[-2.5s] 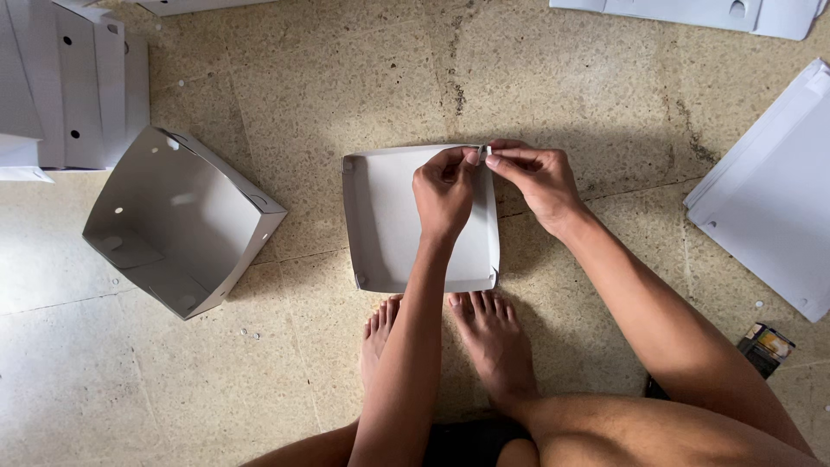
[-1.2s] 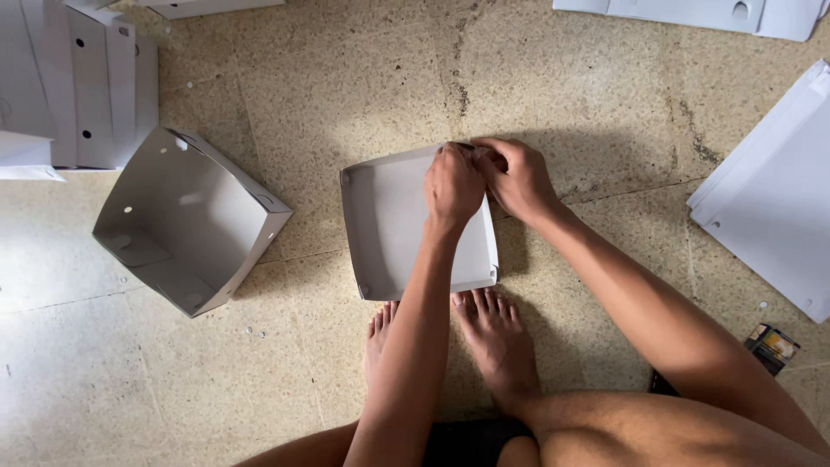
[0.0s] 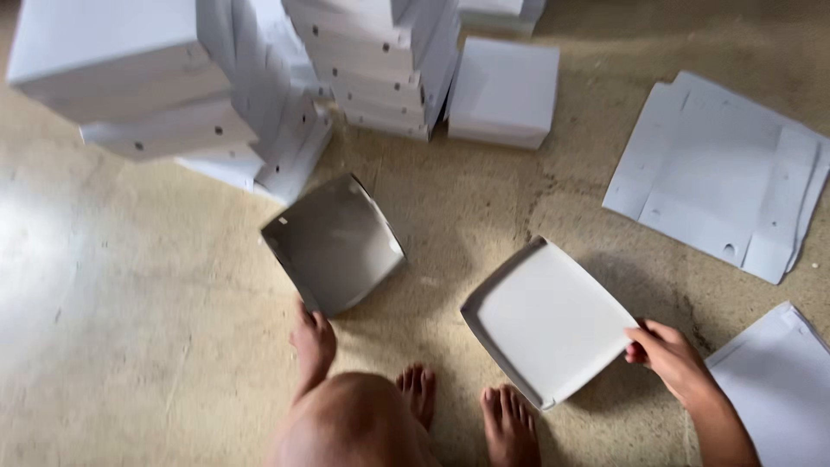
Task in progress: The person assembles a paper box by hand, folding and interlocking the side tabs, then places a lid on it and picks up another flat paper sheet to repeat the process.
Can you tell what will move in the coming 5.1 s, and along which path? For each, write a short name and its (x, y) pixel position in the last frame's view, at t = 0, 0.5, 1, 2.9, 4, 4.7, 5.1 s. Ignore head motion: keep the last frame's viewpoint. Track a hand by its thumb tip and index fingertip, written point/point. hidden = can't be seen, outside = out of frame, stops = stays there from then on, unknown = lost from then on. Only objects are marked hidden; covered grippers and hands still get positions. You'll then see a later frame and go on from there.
white paper box lid: (547, 322) (663, 218) (506, 218) (509, 215) (500, 222) stops
white paper box base: (333, 246) (452, 253) (498, 277) (479, 272) (475, 282) (474, 292) (475, 284)
left hand: (314, 317)/(306, 289) (398, 293)/(381, 253) (470, 310)/(445, 258) unknown
right hand: (626, 331)/(621, 337) (721, 282)/(719, 260) (570, 254)/(569, 238) (789, 385)/(783, 363) (511, 312)/(511, 312) (511, 323)/(508, 317) (512, 314)/(508, 304)

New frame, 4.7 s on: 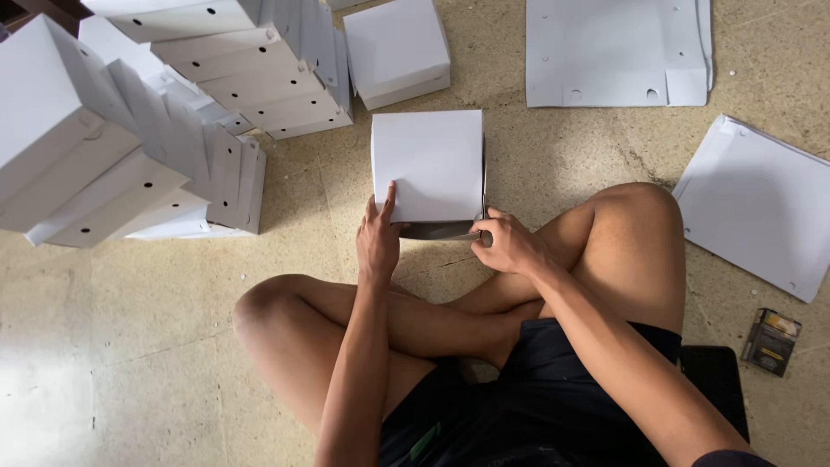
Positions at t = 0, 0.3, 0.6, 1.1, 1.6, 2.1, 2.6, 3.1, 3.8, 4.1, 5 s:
white paper box lid: (428, 165) (426, 160) (412, 155) (413, 153) (410, 133) (423, 108) (397, 151) (402, 168) (440, 172) (443, 172) (439, 165)
white paper box base: (436, 231) (434, 224) (431, 223) (431, 215) (420, 193) (426, 193) (419, 202) (410, 223) (430, 229) stops
left hand: (408, 226)/(391, 184) (402, 216)/(393, 185) (390, 212)/(383, 184) (385, 204)/(374, 188) (419, 216)/(352, 183) (455, 253)/(449, 254) (454, 253)/(456, 249) (411, 260)/(344, 220) (413, 233)/(373, 193) (414, 229)/(386, 197) (405, 222)/(382, 198)
right hand: (479, 243)/(476, 239) (477, 235)/(471, 228) (475, 232)/(469, 220) (480, 210)/(485, 195) (457, 141)/(450, 123) (470, 110)/(457, 96) (443, 154)/(426, 139) (443, 201)/(429, 173) (462, 231)/(455, 200) (478, 229)/(458, 202) (473, 223)/(460, 183)

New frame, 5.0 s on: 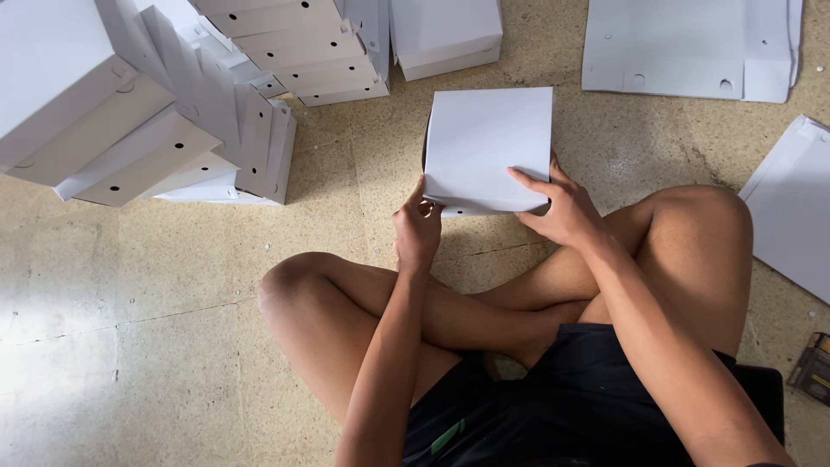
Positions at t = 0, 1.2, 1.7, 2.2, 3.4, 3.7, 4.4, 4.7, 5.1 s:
white paper box lid: (488, 148) (464, 139) (468, 123) (475, 97) (482, 161) (457, 173) (471, 169) (487, 175) (482, 181)
white paper box base: (469, 211) (463, 198) (514, 174) (517, 112) (538, 192) (518, 204) (511, 220) (500, 107) (484, 129)
left hand: (443, 205)/(421, 178) (487, 221)/(513, 168) (473, 202)/(509, 164) (505, 177)/(489, 129) (522, 245)/(516, 196) (554, 152)/(526, 96) (545, 139)/(529, 101) (467, 117)/(431, 84) (436, 167)/(413, 130)
right hand: (518, 214)/(509, 169) (494, 219)/(530, 155) (499, 199)/(518, 160) (505, 176)/(510, 146) (568, 135)/(554, 125) (558, 141)/(549, 127) (552, 142)/(548, 132) (513, 165)/(542, 130) (512, 177)/(535, 137)

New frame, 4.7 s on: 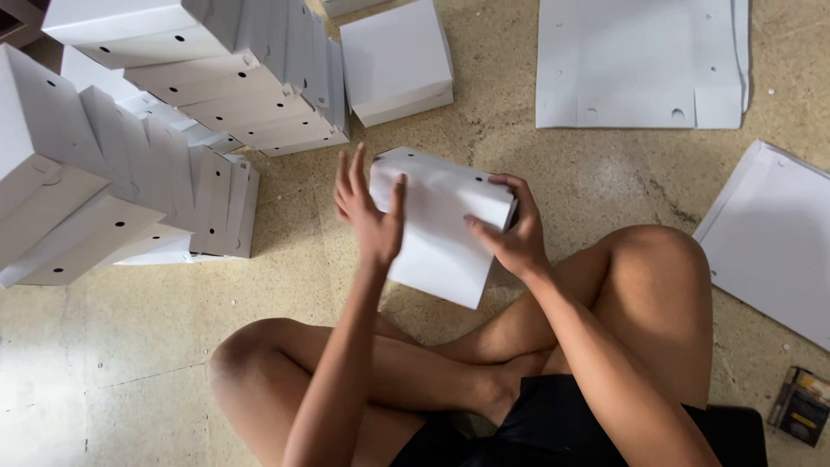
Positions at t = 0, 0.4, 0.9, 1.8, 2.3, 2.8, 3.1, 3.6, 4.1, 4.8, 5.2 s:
white paper box lid: (438, 233) (435, 243) (457, 251) (453, 255) (427, 222) (441, 245) (442, 232) (450, 227) (451, 235) (456, 212) (457, 211)
white paper box base: (444, 167) (432, 193) (449, 200) (447, 194) (375, 191) (431, 212) (434, 199) (444, 195) (449, 188) (445, 272) (451, 272)
left hand: (409, 180)/(372, 149) (382, 232)/(358, 195) (403, 257)/(372, 234) (384, 222)/(374, 189) (389, 256)/(356, 193) (409, 268)/(383, 212) (401, 250)/(364, 227) (405, 246)/(366, 220) (383, 232)/(364, 201) (392, 227)/(383, 237) (393, 236)/(396, 258)
right hand: (463, 223)/(490, 186) (459, 240)/(480, 197) (491, 226)/(501, 187) (500, 197)/(495, 183) (494, 199)/(510, 166) (444, 257)/(470, 209) (451, 245)/(496, 208) (455, 241)/(500, 200) (469, 234)/(508, 169) (489, 193)/(488, 214) (492, 188)/(496, 212)

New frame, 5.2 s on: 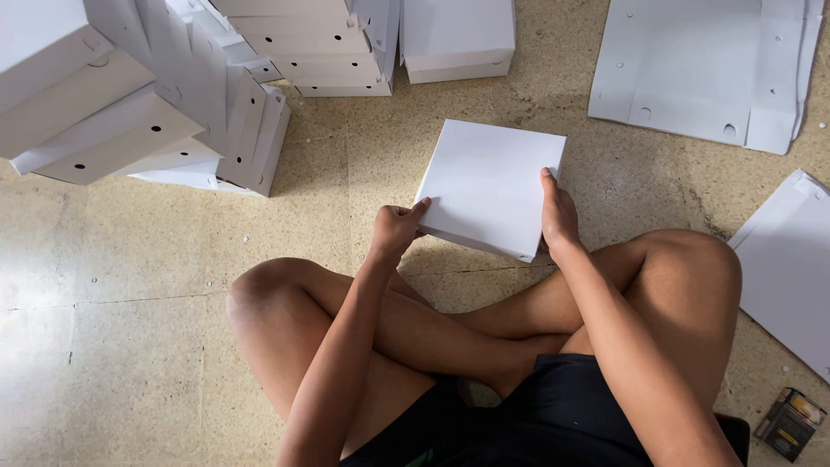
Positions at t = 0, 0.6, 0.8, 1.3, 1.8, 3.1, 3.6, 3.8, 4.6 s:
white paper box lid: (490, 187) (497, 191) (494, 187) (497, 54) outside outside stops
white paper box base: (473, 246) (485, 252) (477, 247) (494, 139) (458, 49) stops
flat die-cut paper sheet: (698, 67) (698, 67) (698, 67) (698, 67) (698, 67) (698, 67) (687, 72) (689, 71) (717, 58)
left hand: (425, 199)/(422, 223) (437, 213)/(436, 174) (434, 203)/(418, 188) (425, 115)/(410, 107) (440, 66)/(399, 30) (479, 296)/(489, 244) (482, 294)/(492, 242) (483, 294)/(492, 242) (487, 294)/(503, 237)
right hand: (540, 166)/(533, 192) (513, 195)/(539, 162) (528, 194)/(562, 185) (530, 84)/(572, 44) outside (677, 118)/(660, 107) (693, 128)/(663, 106) (700, 126)/(668, 102) (719, 90)/(718, 97)

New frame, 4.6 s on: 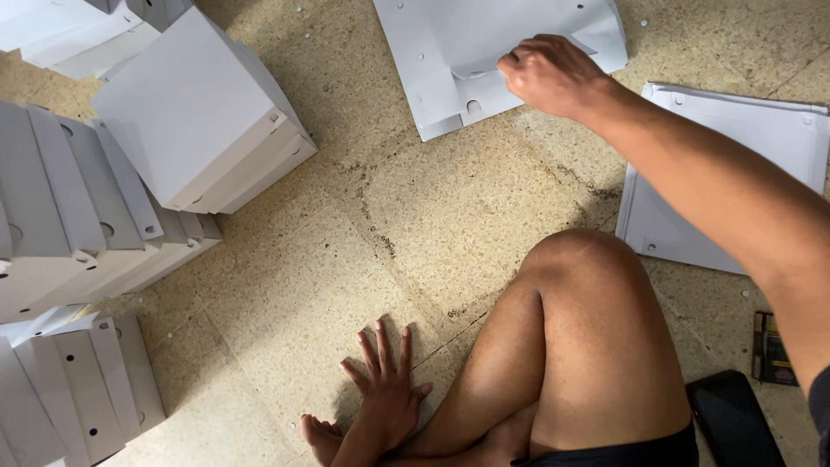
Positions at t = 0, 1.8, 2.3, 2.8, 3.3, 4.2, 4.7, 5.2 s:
flat die-cut paper sheet: (499, 29) outside (588, 37) outside (402, 338) (325, 291) (326, 282) (306, 307)
flat die-cut paper sheet: (460, 106) (481, 98) (496, 209) stops
left hand: (431, 385)/(407, 332) (431, 386)/(391, 347) (425, 400)/(400, 340) (418, 413)/(393, 347) (169, 452)/(115, 439) (405, 374)/(403, 378) (388, 369)/(389, 371) (363, 352)/(367, 348)
right hand: (518, 67)/(521, 73) outside (623, 74)/(649, 37) outside (489, 296)/(493, 280) (413, 330)/(422, 312) (425, 300)/(431, 285) (398, 356)/(401, 332)

